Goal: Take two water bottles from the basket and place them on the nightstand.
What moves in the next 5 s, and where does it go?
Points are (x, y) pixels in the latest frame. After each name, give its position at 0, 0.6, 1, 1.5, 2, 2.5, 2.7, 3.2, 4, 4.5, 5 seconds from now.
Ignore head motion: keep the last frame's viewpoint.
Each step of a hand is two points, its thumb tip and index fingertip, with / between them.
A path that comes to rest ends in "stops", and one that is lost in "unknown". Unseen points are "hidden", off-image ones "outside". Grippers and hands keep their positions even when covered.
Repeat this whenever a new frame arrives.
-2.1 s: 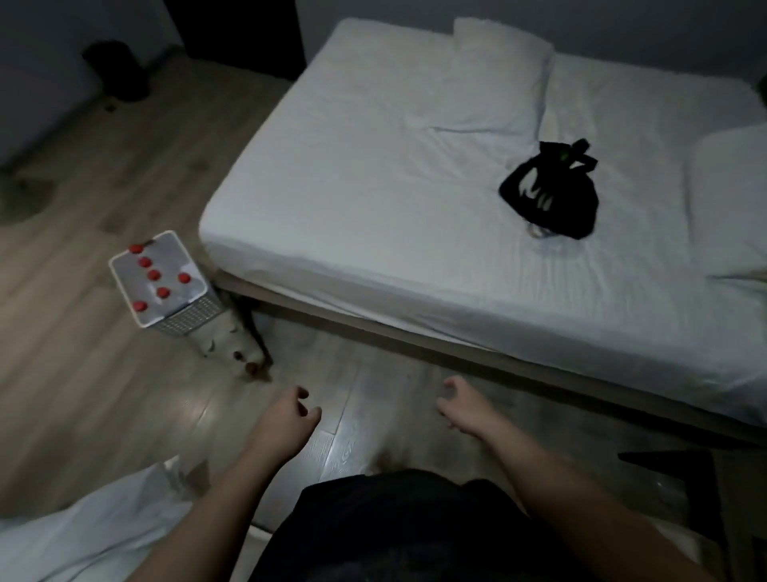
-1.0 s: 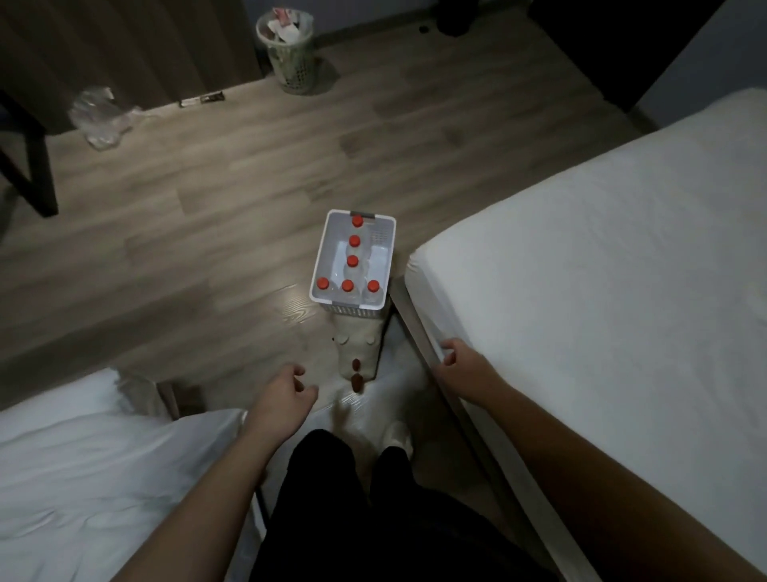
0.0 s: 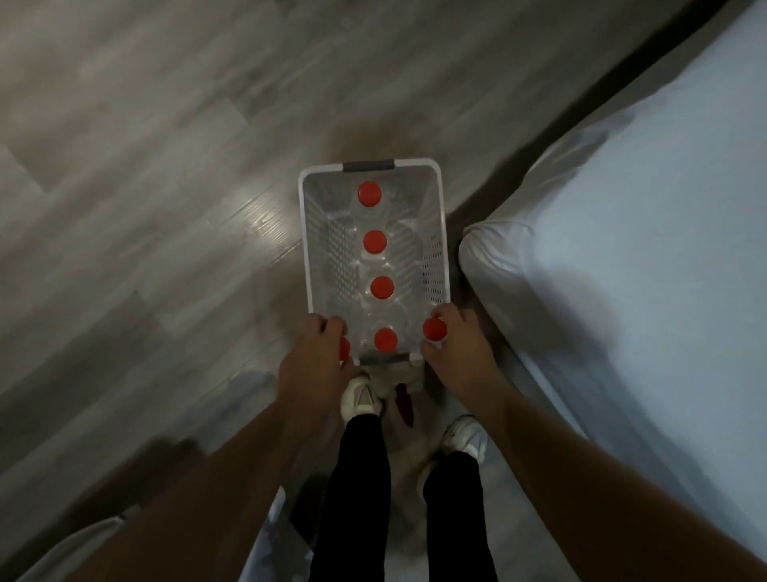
clear water bottle with red cap: (345, 343) (336, 331) (344, 346) outside outside hidden hidden outside outside outside outside
clear water bottle with red cap: (430, 326) (430, 326) (455, 345) outside outside hidden hidden hidden outside outside outside
left hand: (356, 356)/(344, 334) (345, 332)/(331, 327) (357, 346)/(339, 344) outside unknown
right hand: (422, 339)/(430, 317) (417, 327)/(436, 309) (436, 353)/(459, 326) outside unknown

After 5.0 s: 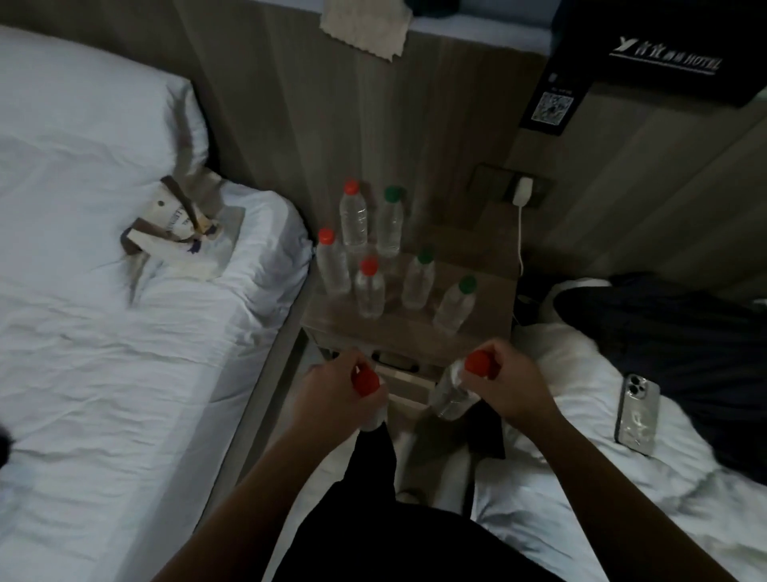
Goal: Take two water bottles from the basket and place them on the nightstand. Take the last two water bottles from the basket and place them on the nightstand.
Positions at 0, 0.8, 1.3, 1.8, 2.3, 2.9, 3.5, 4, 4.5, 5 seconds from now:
clear water bottle with red cap: (372, 402) (406, 314) (408, 298) (404, 309) stops
clear water bottle with red cap: (459, 388) (491, 287) (461, 259) stops
left hand: (388, 387)/(371, 374) (420, 301)/(409, 294) (426, 282)/(413, 269) (414, 295)/(396, 277) (374, 390)/(353, 386) outside outside unknown
right hand: (455, 376)/(470, 358) (486, 266)/(502, 261) (461, 236)/(472, 231) (469, 254)/(478, 248) (439, 279)/(434, 270) outside outside outside unknown

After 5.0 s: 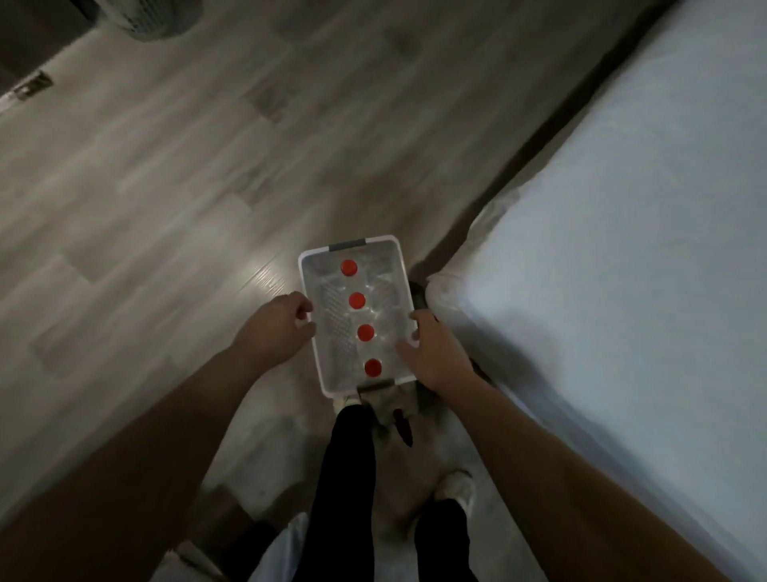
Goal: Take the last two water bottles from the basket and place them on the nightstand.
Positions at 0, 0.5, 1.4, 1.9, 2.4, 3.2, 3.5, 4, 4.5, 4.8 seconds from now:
clear water bottle with red cap: (351, 277) (350, 272) (345, 268) (407, 369) outside outside outside outside outside hidden
clear water bottle with red cap: (358, 306) (357, 301) (373, 290) (491, 399) outside outside outside outside outside hidden
left hand: (312, 325)/(309, 308) (348, 280)/(357, 260) (349, 276)/(344, 258) (432, 395)/(419, 361) outside outside outside outside unknown
right hand: (392, 334)/(405, 316) (348, 292)/(361, 282) (359, 289)/(375, 283) (497, 421)/(536, 413) outside outside outside outside unknown

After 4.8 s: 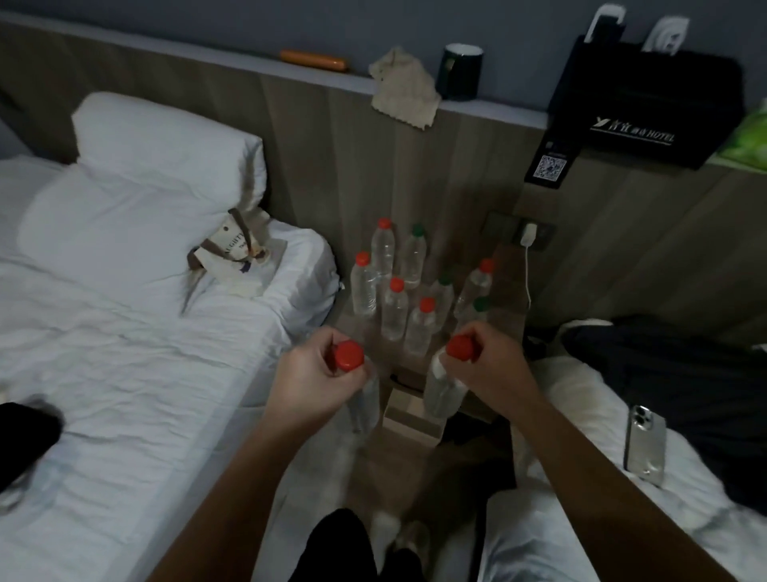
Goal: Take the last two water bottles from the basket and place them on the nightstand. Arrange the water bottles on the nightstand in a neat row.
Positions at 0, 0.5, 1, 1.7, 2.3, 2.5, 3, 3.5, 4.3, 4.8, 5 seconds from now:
clear water bottle with red cap: (360, 390) (417, 217) (404, 230) (395, 257) (393, 265) (393, 265) (393, 265) hidden hidden hidden hidden
clear water bottle with red cap: (447, 380) (461, 228) (444, 229) (438, 260) (440, 266) (440, 266) (440, 266) hidden hidden hidden hidden
left hand: (367, 367)/(354, 360) (431, 184)/(419, 177) (422, 204)/(412, 201) (405, 244)/(400, 237) (394, 243)/(386, 234) (385, 277)/(377, 264) (317, 486)/(298, 476) outside unknown
right hand: (440, 358)/(450, 348) (462, 198)/(472, 188) (441, 211)/(450, 208) (433, 246)/(453, 247) (440, 242)/(450, 234) (432, 263)/(433, 252) (367, 394)/(353, 380) outside outside unknown

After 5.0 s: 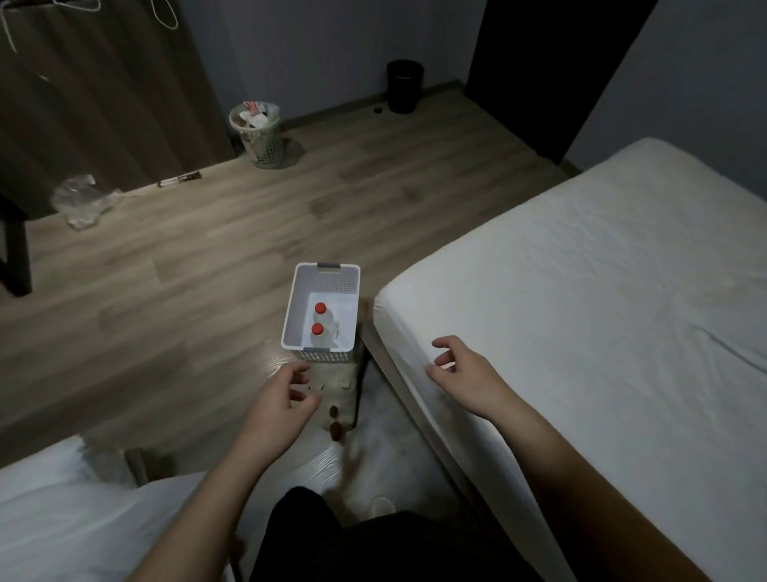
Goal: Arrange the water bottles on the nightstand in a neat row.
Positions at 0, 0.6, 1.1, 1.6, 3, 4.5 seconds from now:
clear water bottle with red cap: (325, 319) (325, 319) (325, 319) (325, 317) (324, 277) outside
clear water bottle with red cap: (322, 338) (322, 338) (322, 338) (325, 335) (359, 325) outside
left hand: (317, 392)/(311, 367) (279, 279)/(284, 272) (312, 302)/(321, 291) (323, 317)/(334, 311) (329, 280)/(336, 273) outside
right hand: (428, 363)/(432, 343) (338, 267)/(351, 262) (309, 312)/(327, 311) (319, 322)/(332, 322) (361, 323)/(376, 318) outside

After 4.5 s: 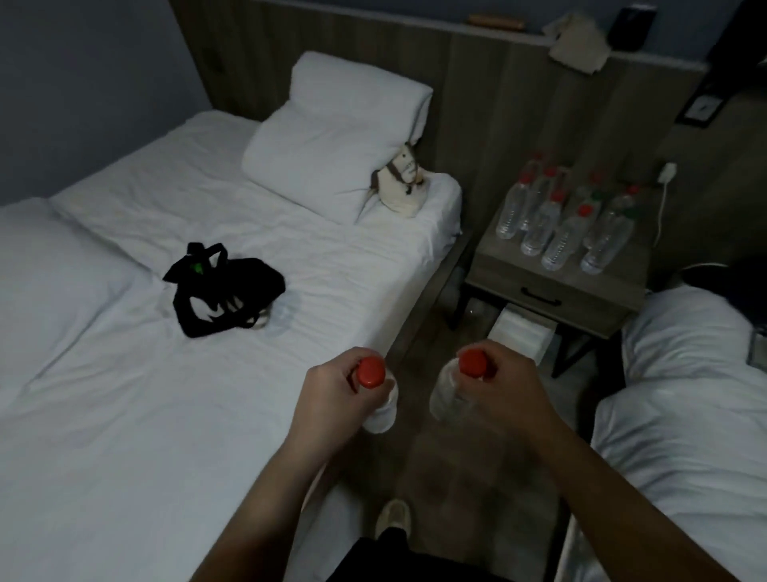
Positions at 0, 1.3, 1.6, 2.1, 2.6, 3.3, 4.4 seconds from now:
clear water bottle with red cap: (378, 398) (590, 243) (604, 245) (603, 236) (597, 239) stops
clear water bottle with red cap: (455, 386) (654, 242) (658, 232) (653, 225) (651, 217) stops
left hand: (389, 386)/(389, 369) (616, 223)/(616, 209) (632, 223)/(628, 215) (633, 217)/(625, 216) (628, 220)/(617, 218) (607, 170)/(602, 168) (546, 163)/(539, 156)
right hand: (452, 376)/(455, 359) (653, 228)/(660, 221) (660, 221)/(666, 216) (656, 216)/(659, 215) (648, 212)/(650, 212) (648, 171)/(645, 164) (582, 176)/(588, 176)

